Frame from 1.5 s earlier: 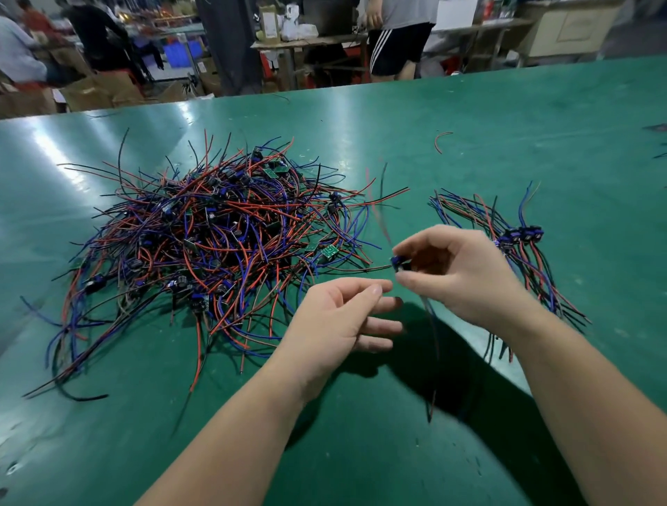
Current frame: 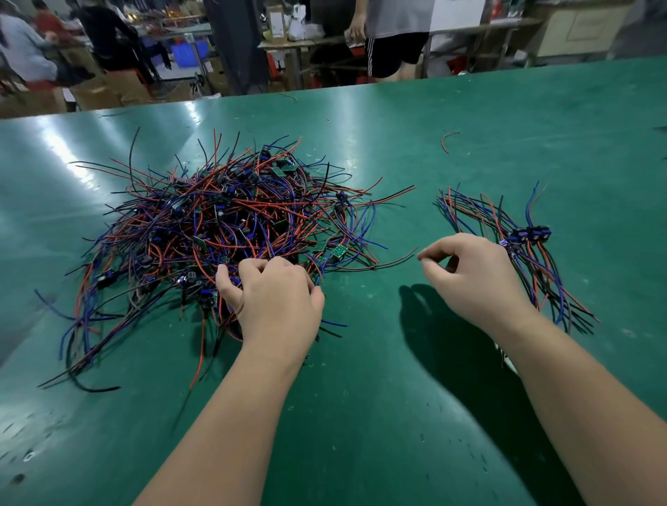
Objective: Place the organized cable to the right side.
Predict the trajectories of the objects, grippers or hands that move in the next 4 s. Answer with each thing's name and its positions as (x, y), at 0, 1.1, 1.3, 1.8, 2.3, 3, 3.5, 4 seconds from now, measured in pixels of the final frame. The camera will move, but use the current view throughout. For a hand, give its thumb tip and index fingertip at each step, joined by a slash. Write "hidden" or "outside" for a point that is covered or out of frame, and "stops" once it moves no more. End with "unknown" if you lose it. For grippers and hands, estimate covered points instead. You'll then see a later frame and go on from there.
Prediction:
red, black and blue cable with module: (339, 251) (426, 229) (418, 253) (397, 313) (415, 349) (383, 255) (422, 277) (430, 317)
left hand: (316, 279)/(307, 288) (388, 298)/(391, 310) (386, 286)/(400, 316) (406, 314)/(400, 315) (426, 357)/(412, 351) (388, 266)/(377, 260) (413, 277)/(423, 297) (445, 325)/(438, 337)
right hand: (427, 256)/(417, 257) (436, 224)/(428, 220) (422, 241)/(417, 240) (402, 254)/(407, 257) (453, 228)/(467, 241) (400, 255)/(390, 254) (419, 254)/(404, 261) (453, 217)/(454, 223)

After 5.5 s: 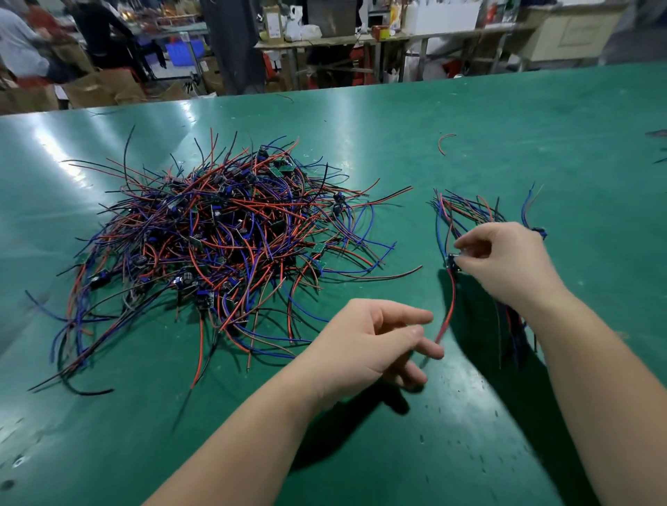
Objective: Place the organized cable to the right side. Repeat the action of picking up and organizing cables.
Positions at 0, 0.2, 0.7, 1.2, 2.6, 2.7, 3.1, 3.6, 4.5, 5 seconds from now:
red, black and blue cable with module: hidden hidden hidden hidden (334, 241) (349, 251) (401, 302) (421, 299) (413, 311) (434, 335)
left hand: (419, 326)/(433, 316) (390, 311)/(404, 307) (319, 288)/(314, 274) (313, 286)/(317, 273) (332, 233)/(338, 225) (343, 243)/(357, 244) (397, 284)/(421, 308) (418, 300)/(432, 304) (424, 307)/(423, 310) (447, 341)/(432, 327)
right hand: (458, 257)/(452, 247) (457, 260)/(443, 251) (440, 258)/(430, 244) (381, 295)/(361, 287) (422, 227)/(411, 228) (403, 232)/(387, 259) (396, 271)/(361, 283) (394, 267)/(401, 269) (406, 258)/(398, 260) (450, 230)/(451, 231)

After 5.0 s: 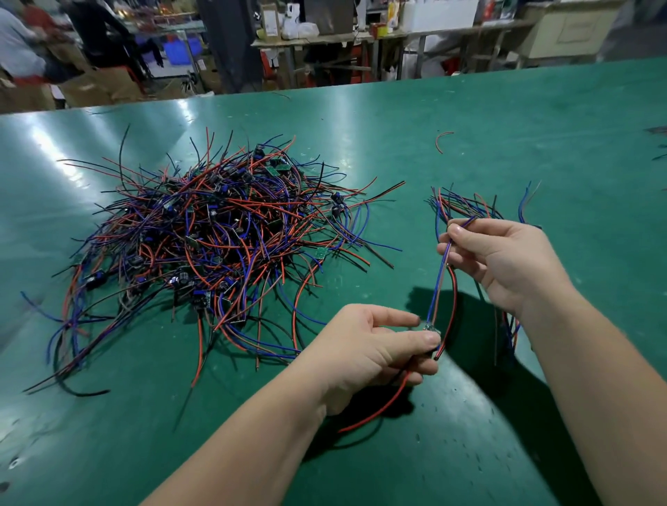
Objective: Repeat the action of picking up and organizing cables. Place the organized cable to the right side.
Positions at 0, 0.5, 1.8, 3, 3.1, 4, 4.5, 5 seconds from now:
red, black and blue cable with module: (430, 333) (424, 312) (391, 280) (416, 323) (408, 311) (436, 260) hidden hidden
left hand: (442, 339)/(428, 325) (430, 306)/(433, 292) (385, 263)/(403, 274) (427, 338)/(414, 337) (422, 325)/(412, 326) (395, 306)/(402, 301) (393, 314)/(397, 325) (338, 281)/(342, 275)
right hand: (446, 227)/(447, 229) (433, 225)/(407, 243) (393, 254)/(379, 229) (462, 210)/(468, 226) (469, 202)/(454, 226) (435, 256)/(438, 252) (388, 254)/(367, 246) (421, 238)/(395, 231)

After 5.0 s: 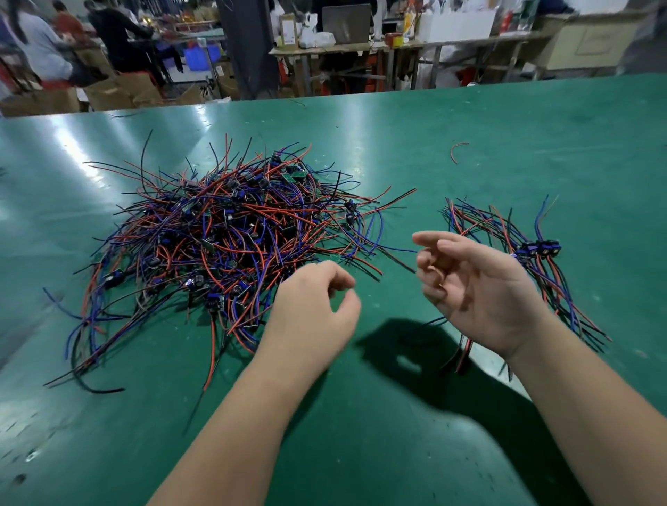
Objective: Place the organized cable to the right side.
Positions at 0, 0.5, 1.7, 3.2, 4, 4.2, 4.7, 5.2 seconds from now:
red, black and blue cable with module: hidden (347, 275) (409, 277) (431, 366) (405, 250) (416, 247) (433, 299) (426, 337)
left hand: (352, 290)/(357, 284) (356, 294)/(355, 300) (418, 327)/(431, 305) (441, 376)/(450, 349) (399, 288)/(394, 251) (408, 300)/(405, 241) (431, 311)/(423, 310) (436, 334)/(439, 343)
right hand: (439, 250)/(412, 242) (481, 233)/(447, 222) (441, 258)/(439, 276) (459, 236)/(461, 249) (432, 265)/(417, 249) (445, 243)/(432, 243) (422, 273)/(421, 268) (428, 261)/(421, 265)

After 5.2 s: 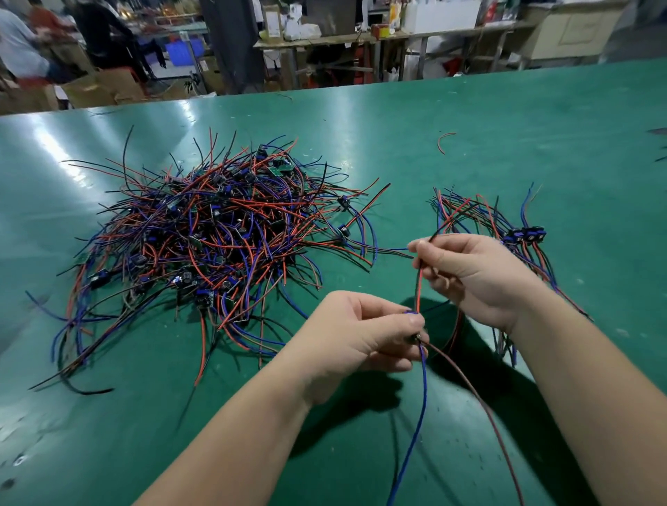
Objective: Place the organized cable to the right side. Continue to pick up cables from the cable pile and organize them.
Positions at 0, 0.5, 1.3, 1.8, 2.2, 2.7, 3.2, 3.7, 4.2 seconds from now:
red, black and blue cable with module: (414, 324) (417, 336) (372, 272) (421, 209) (455, 249) (455, 251) (455, 254) (455, 254) hidden
red, black and blue cable with module: (343, 232) (343, 232) (343, 232) (343, 232) (343, 232) (343, 232) (335, 326) (345, 285) (380, 281)
left hand: (424, 321)/(427, 330) (429, 339)/(433, 343) (368, 263)/(375, 268) (366, 262)/(380, 255) (356, 267)/(370, 261) (349, 280)/(365, 270) (334, 256)/(340, 268) (343, 248)/(363, 247) (385, 277)/(388, 291)
right hand: (415, 250)/(409, 254) (473, 201)/(459, 220) (360, 283)/(366, 264) (421, 219)/(418, 198) (454, 241)/(449, 242) (395, 255)/(381, 246) (365, 345)/(359, 334) (372, 268)/(355, 268) (378, 265)/(378, 261)

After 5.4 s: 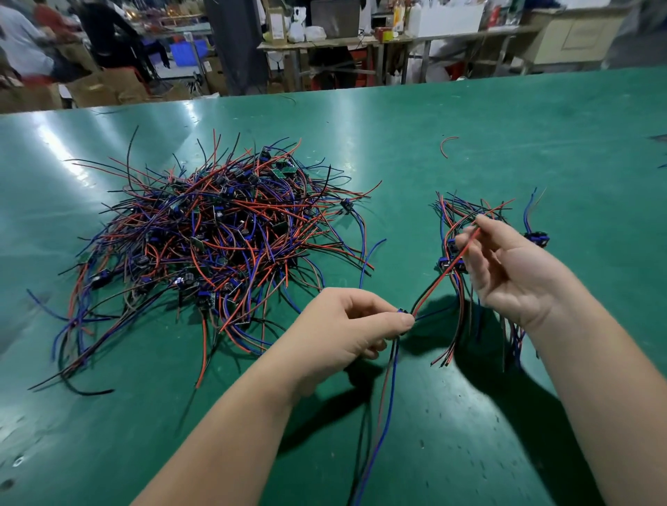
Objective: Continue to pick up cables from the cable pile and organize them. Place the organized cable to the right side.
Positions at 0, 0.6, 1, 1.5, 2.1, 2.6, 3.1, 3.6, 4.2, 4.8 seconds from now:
red, black and blue cable with module: (402, 316) (377, 263) (414, 283) (402, 304) (415, 355) (371, 291) (390, 269) (446, 252) (445, 246) (445, 246)
short loose blue wire: (365, 263) (365, 263) (365, 263) (365, 263) (365, 263) (365, 263) (365, 263) (365, 263) (371, 298) (407, 183)
left hand: (420, 325)/(411, 330) (393, 280)/(372, 270) (401, 285)/(403, 294) (416, 313)/(413, 320) (435, 360)/(417, 355) (385, 283)/(380, 287) (372, 267)/(386, 279) (370, 293)/(381, 279) (383, 308)/(380, 299) (359, 282)/(369, 274)
right hand: (475, 215)/(467, 231) (404, 261)/(401, 261) (407, 261)/(402, 261) (393, 284)/(399, 287) (455, 228)/(465, 238) (379, 297)/(374, 276) (391, 277)/(386, 267) (443, 246)/(443, 250) (380, 299)/(368, 293) (411, 187)/(409, 187)

